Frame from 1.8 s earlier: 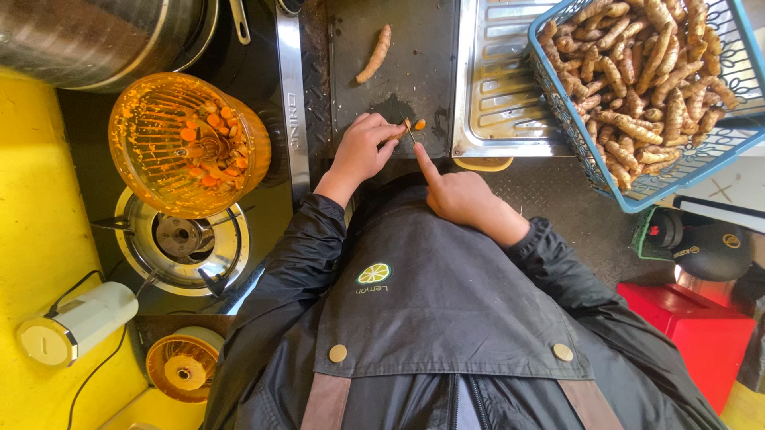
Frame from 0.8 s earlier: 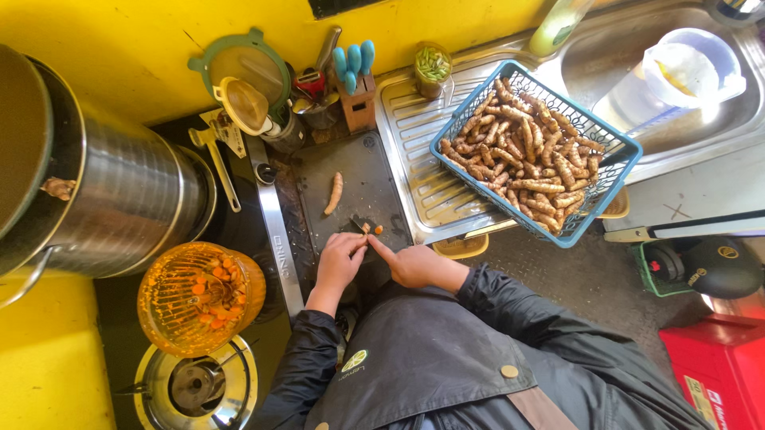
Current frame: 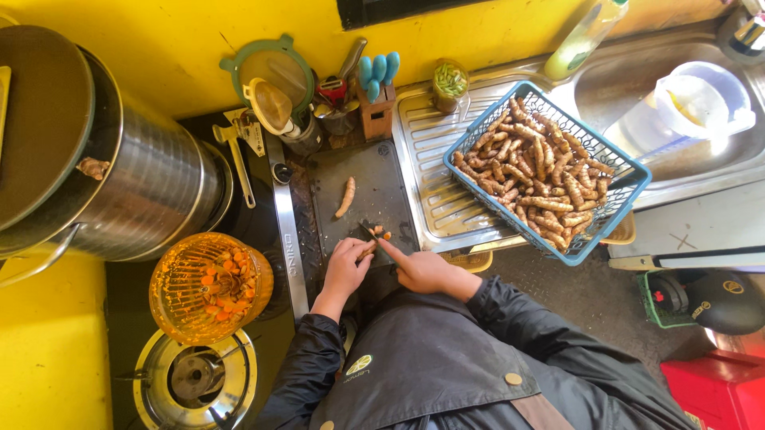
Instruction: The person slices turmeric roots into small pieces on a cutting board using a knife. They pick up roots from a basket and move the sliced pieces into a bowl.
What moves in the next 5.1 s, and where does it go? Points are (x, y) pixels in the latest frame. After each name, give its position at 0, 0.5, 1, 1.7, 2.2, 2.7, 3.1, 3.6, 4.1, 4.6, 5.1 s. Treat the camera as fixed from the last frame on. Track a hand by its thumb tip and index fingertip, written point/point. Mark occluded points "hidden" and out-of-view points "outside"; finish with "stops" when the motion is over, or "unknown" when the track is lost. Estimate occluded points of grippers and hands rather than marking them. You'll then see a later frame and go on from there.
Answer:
small knife with teal handle: (375, 239) (384, 248) (391, 245) (387, 243) (381, 248) (385, 241) (378, 244) (383, 252) (370, 244) (380, 252) (375, 247)
right hand: (400, 275)/(381, 236) (411, 288)/(390, 250) (409, 270)/(389, 232) (403, 266)/(387, 228) (407, 285)/(387, 248) (412, 273)/(389, 239) (406, 282)/(384, 246) (414, 286)/(389, 253) (402, 280)/(378, 245) (412, 287)/(387, 254) (403, 278)/(380, 244)

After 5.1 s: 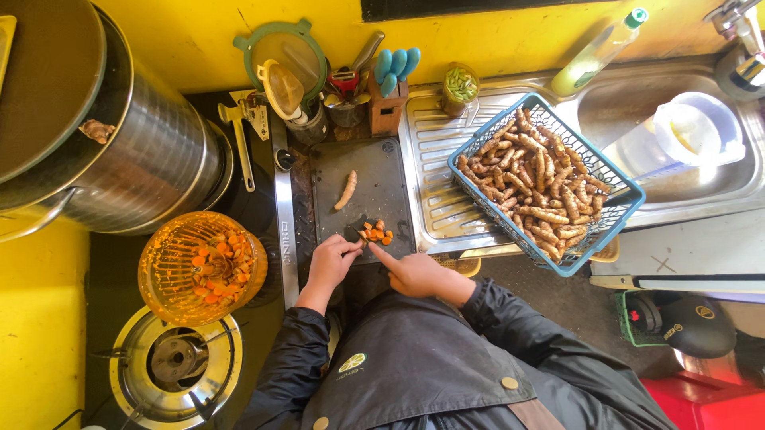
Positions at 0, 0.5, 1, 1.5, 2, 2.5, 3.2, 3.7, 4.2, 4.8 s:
small knife with teal handle: (368, 244) (364, 246) (372, 253) (375, 248) (379, 258) (373, 250) (376, 258) (411, 243) (410, 220) (414, 215)
handful of turmeric slices: hidden hidden hidden hidden (373, 236) (373, 236) (373, 236) (367, 240) (367, 230) (281, 230)
left hand: (361, 251)/(360, 242) (360, 250)/(359, 243) (359, 249)/(359, 244) (364, 250)/(363, 251) (365, 256)/(365, 254) (365, 258)/(365, 251) (364, 254)/(363, 250) (372, 252)/(366, 222) (372, 234)/(373, 218) (288, 236)/(277, 215)
right hand: (393, 277)/(373, 241) (392, 282)/(370, 247) (401, 289)/(379, 255) (404, 285)/(382, 248) (411, 299)/(388, 260) (401, 287)/(380, 250) (407, 296)/(383, 261) (433, 271)/(414, 233) (420, 246)/(413, 209) (427, 240)/(416, 202)

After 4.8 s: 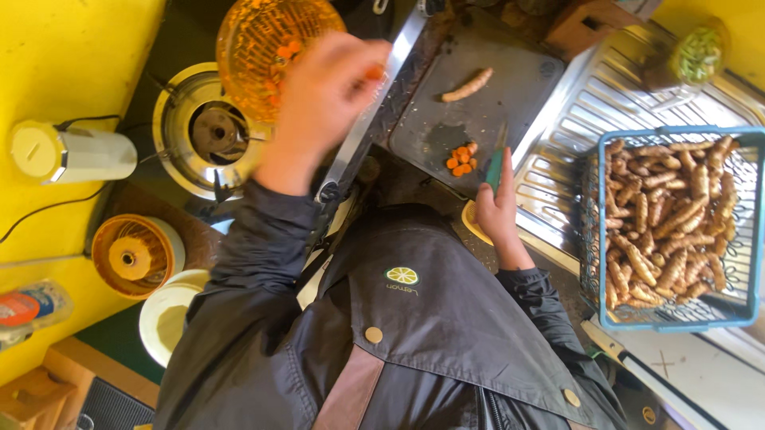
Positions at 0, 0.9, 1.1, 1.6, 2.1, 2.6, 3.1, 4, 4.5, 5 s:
curved turmeric root: (469, 87) (469, 87) (469, 87) (469, 87) (469, 87) (469, 87) (469, 87) (469, 87) (469, 87) (465, 121)
handful of turmeric slices: (463, 159) (463, 159) (456, 169) (458, 150) (317, 68) (265, 25) hidden hidden hidden hidden
single round turmeric slice: hidden hidden hidden hidden (460, 155) (460, 155) (460, 155) (286, 74) hidden hidden
left hand: (375, 86)/(381, 55) (428, 173)/(443, 150) (446, 191)/(479, 153) (453, 162)/(468, 149) (332, 79)/(331, 48) (270, 41)/(267, 15) (413, 177)/(426, 156) (289, 83)/(291, 63) (449, 155)/(459, 129) (456, 127)/(486, 111)

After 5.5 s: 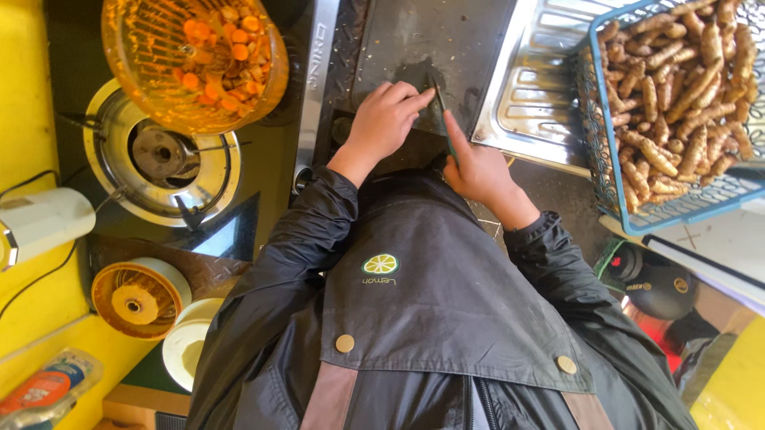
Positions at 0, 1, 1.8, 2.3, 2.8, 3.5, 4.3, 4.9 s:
small knife with teal handle: (443, 113) (436, 121) (428, 116) (425, 104) (421, 109) (423, 114) (417, 106) (421, 116)
left hand: (416, 115)/(433, 90) (412, 116)/(421, 103) (414, 114)/(416, 100) (407, 117)/(417, 100) (410, 117)/(417, 105) stops
right hand: (450, 159)/(450, 108) (444, 180)/(443, 129) (441, 175)/(440, 126) (435, 154)/(438, 100) (433, 171)/(430, 119) (437, 170)/(431, 122) (432, 167)/(426, 115) (440, 174)/(432, 124)

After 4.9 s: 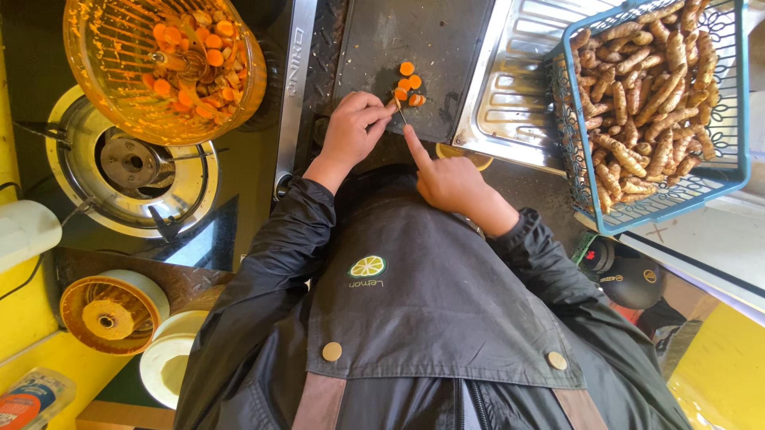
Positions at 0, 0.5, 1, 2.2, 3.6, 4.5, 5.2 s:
small knife with teal handle: (403, 118) (402, 110) (390, 95) (397, 115) (395, 117) (386, 109) (444, 125)
left hand: (388, 117)/(393, 108) (387, 114)/(388, 106) (383, 116)/(385, 104) (388, 112)/(385, 105) (385, 114)/(380, 108) (381, 111)/(377, 108) (393, 86)/(398, 71)
right hand: (422, 176)/(413, 127) (424, 165)/(414, 115) (410, 155)/(403, 100) (420, 171)/(408, 122) (421, 173)/(406, 125) (410, 163)/(397, 113) (470, 161)/(448, 120)

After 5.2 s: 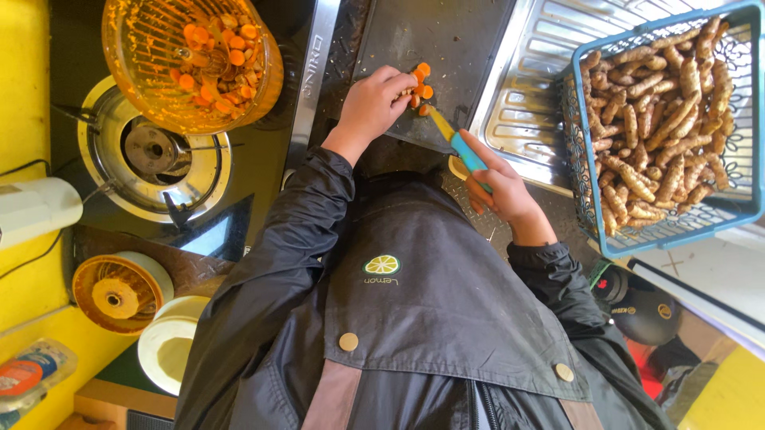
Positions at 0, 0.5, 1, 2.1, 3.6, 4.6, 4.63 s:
small knife with teal handle: (454, 139) (461, 121) (454, 124) (475, 138) (488, 149) (488, 137) (488, 137)
handful of turmeric slices: (405, 91) (363, 89) hidden hidden hidden hidden hidden
few turmeric slices: (423, 107) (423, 107) (423, 107) (423, 107) (434, 100) (444, 90) (444, 88)
left hand: (408, 97)/(413, 83) (377, 77)/(375, 64) unknown
right hand: (477, 175)/(458, 133) (485, 159)/(466, 117) (476, 162)/(460, 118) (487, 181)/(486, 134) (489, 190)/(500, 145) (495, 179)/(499, 133) (497, 178)/(500, 132)

